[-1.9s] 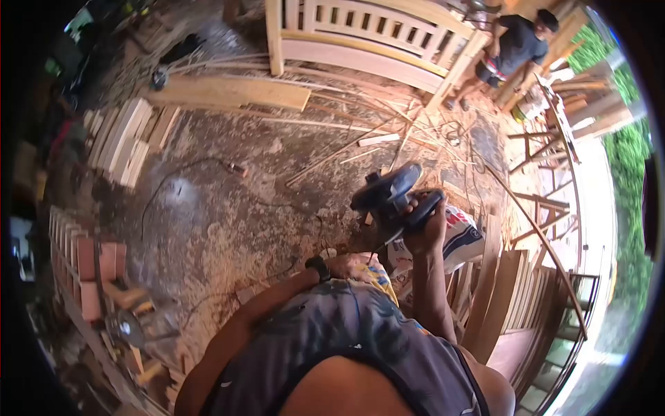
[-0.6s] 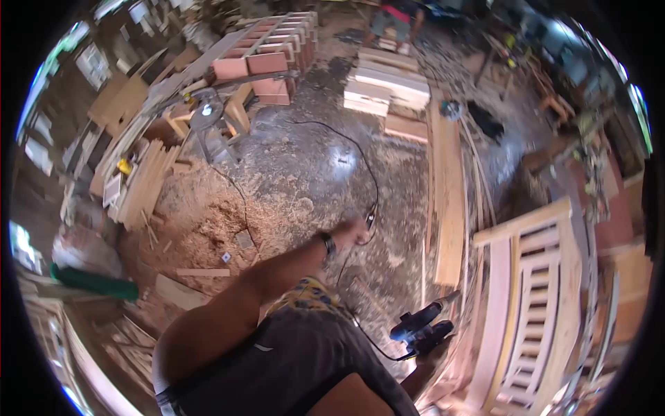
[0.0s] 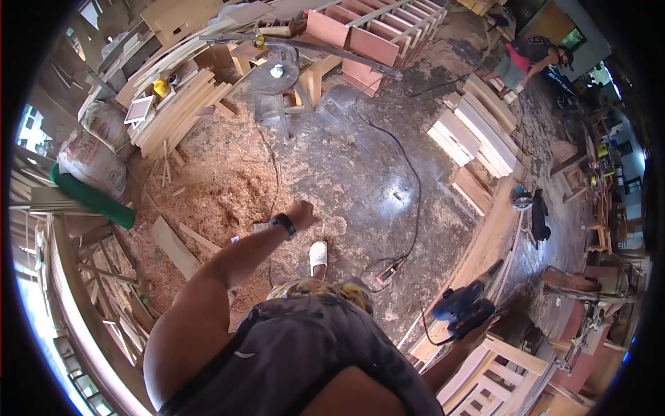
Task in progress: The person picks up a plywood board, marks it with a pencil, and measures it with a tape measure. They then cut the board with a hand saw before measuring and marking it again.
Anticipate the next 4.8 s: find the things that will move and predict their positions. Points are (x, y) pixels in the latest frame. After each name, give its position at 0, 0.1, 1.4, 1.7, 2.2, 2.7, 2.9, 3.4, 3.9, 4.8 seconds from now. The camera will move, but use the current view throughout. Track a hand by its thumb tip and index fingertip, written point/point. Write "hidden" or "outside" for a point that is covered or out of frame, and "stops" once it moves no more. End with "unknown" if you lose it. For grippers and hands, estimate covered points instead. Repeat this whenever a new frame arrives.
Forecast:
blue electric drill: (462, 306) (471, 267) (319, 14) (311, 28) (312, 30) (312, 30) (312, 30) (312, 30) (312, 30) hidden
crumpled white wad: (276, 71) (276, 71) (276, 71) (276, 71) (276, 71) (276, 71) (276, 71) (278, 76) (246, 81) (178, 86)
left hand: (325, 221)/(309, 219) (320, 180)/(304, 191) (260, 119)/(256, 130) (255, 47)/(266, 58) (271, 27)/(286, 34) (248, 8)/(265, 10) (250, 2)/(258, 10) (239, 66)/(225, 77) (164, 61)/(146, 84) (94, 91)/(98, 90)
right hand: (494, 317)/(480, 311) (504, 273)/(486, 272) (327, 1)/(327, 12) (316, 15)/(319, 25) (318, 16)/(319, 26) outside/(276, 2) (273, 14)/(262, 17) (273, 79)/(282, 70) (244, 82)/(246, 79) (176, 87)/(179, 87)

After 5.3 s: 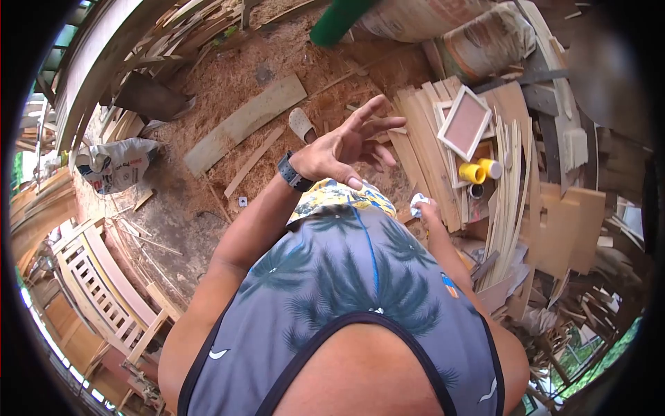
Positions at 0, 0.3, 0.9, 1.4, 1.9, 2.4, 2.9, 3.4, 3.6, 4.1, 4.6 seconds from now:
crumpled white wad: (419, 204) (414, 175) (393, 64) outside outside outside stops
left hand: (356, 189)/(385, 99) (302, 73)/(317, 16) outside unknown
right hand: (415, 206)/(421, 199) (409, 177)/(418, 175) (388, 66)/(398, 61) outside outside outside unknown

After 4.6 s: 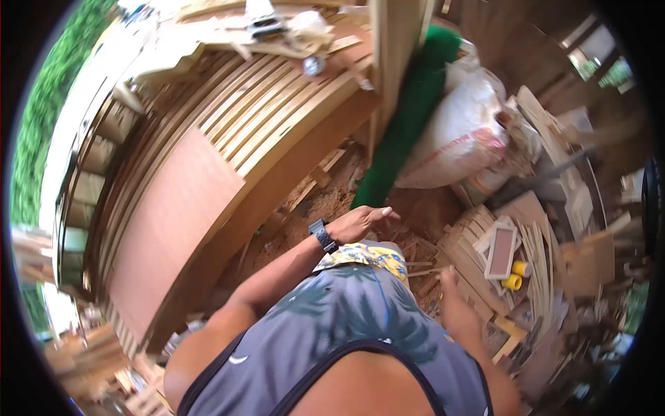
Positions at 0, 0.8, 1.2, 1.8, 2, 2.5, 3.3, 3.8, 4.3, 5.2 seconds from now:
yellow pencil: hidden (432, 278) hidden hidden hidden (290, 202) (216, 239) hidden hidden hidden
large reddish plywood board: (166, 224) (167, 220) (169, 230) (169, 233) (171, 233) (175, 266) (169, 285) (179, 273) (191, 308) (176, 332)
left hand: (386, 210)/(392, 221) (199, 230)/(206, 231) (213, 219)/(220, 221) (193, 254)/(197, 255) (192, 269)/(195, 267) (197, 306)/(191, 296) (200, 332)/(194, 319) (215, 330)/(206, 316) (293, 374)/(284, 355) (270, 400)/(277, 394)
right hand: (442, 268)/(442, 271) (427, 254)/(426, 253) (403, 245)/(403, 245) (335, 160)/(336, 163) (304, 152)/(305, 152) (267, 187)/(262, 175) (205, 250)/(224, 244) (253, 234)/(267, 230) (245, 264)/(255, 262) (192, 320)/(193, 318)

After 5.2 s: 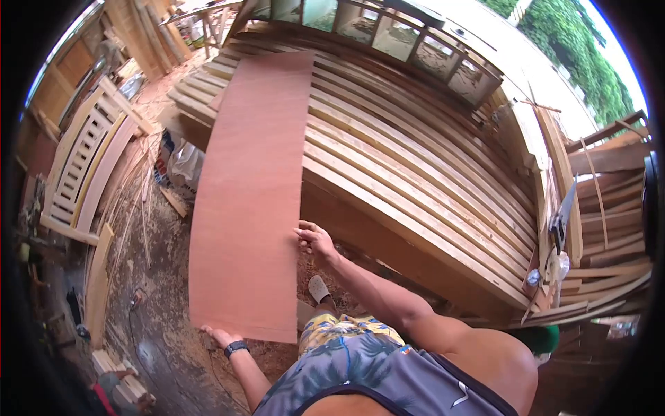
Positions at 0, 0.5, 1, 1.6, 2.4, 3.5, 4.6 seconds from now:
yellow pencil: hidden hidden hidden (368, 291) (515, 240) (534, 265) hidden
large reddish plywood board: (253, 192) (276, 173) (343, 205) (388, 213) (417, 201) (435, 201) (392, 217)
hand saw: (562, 216) (562, 216) (562, 216) (562, 216) (562, 216) (554, 222) (605, 245)
left hand: (201, 328)/(206, 326) (167, 313)/(177, 309) (177, 269)/(190, 268) (206, 219)/(214, 225) (234, 225)/(221, 224) (260, 228)/(248, 228) (199, 220)/(187, 221)
right hand: (296, 232)/(294, 228) (290, 270)/(286, 266) (323, 291)/(323, 294) (365, 300)/(362, 296) (513, 246)/(513, 242) (556, 233)/(560, 226) (564, 295)/(566, 287)

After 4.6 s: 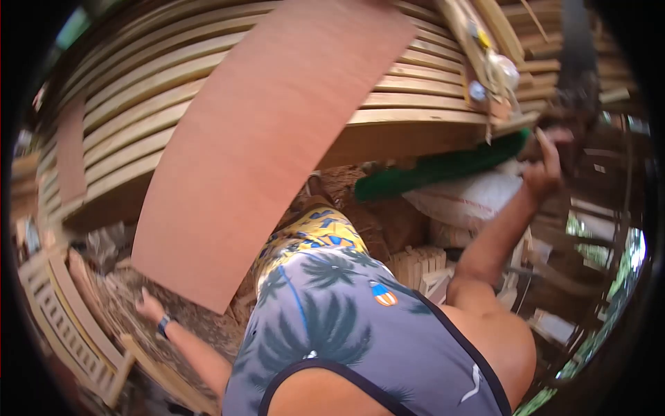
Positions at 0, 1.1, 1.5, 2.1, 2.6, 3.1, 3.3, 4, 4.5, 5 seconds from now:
large reddish plywood board: (255, 146) (253, 183) (269, 181) (290, 172) (282, 195) (286, 199) (289, 197) (291, 190) (291, 196) (289, 198)
hand saw: (577, 68) (256, 356) (264, 360) (230, 378) (260, 364) (263, 344) (263, 341) (272, 338) (295, 341) (312, 347)
left hand: (142, 286)/(140, 294) (157, 278)/(162, 271) (167, 286)/(171, 277) (191, 277)/(196, 265) (199, 279)/(202, 275) (198, 283)/(203, 276) (198, 280)/(205, 275) (200, 272)/(211, 269) stops
right hand: (541, 138)/(541, 129) (335, 363)/(343, 357) (339, 368)/(347, 358) (300, 387)/(307, 377) (314, 368)/(319, 361) (323, 350)/(328, 346) (323, 350)/(327, 346) (335, 351)/(322, 330) (362, 352)/(348, 335) (379, 358)/(368, 343)

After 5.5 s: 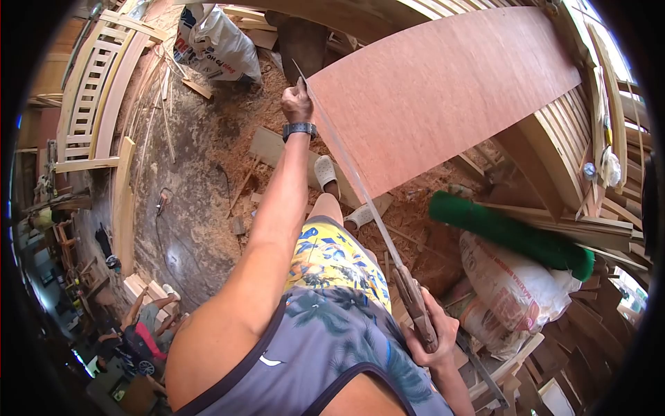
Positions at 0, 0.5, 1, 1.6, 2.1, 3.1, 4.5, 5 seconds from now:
hand saw: (372, 206) (359, 193) (325, 128) (364, 202) (358, 186) (380, 223) (374, 203) (341, 148)
left hand: (303, 75)/(300, 91) (300, 75)/(301, 89) (299, 77)/(301, 90) (301, 72)/(305, 85) (301, 72)/(307, 87) (309, 85)/(313, 105) (311, 84)/(311, 101) (309, 88)/(318, 104)
right hand: (407, 321)/(423, 281) (391, 299)/(408, 258) (345, 210)/(365, 170) (395, 318)/(416, 275) (389, 297)/(407, 256) (413, 341)/(433, 306) (403, 304)/(420, 267) (374, 248)/(390, 210)

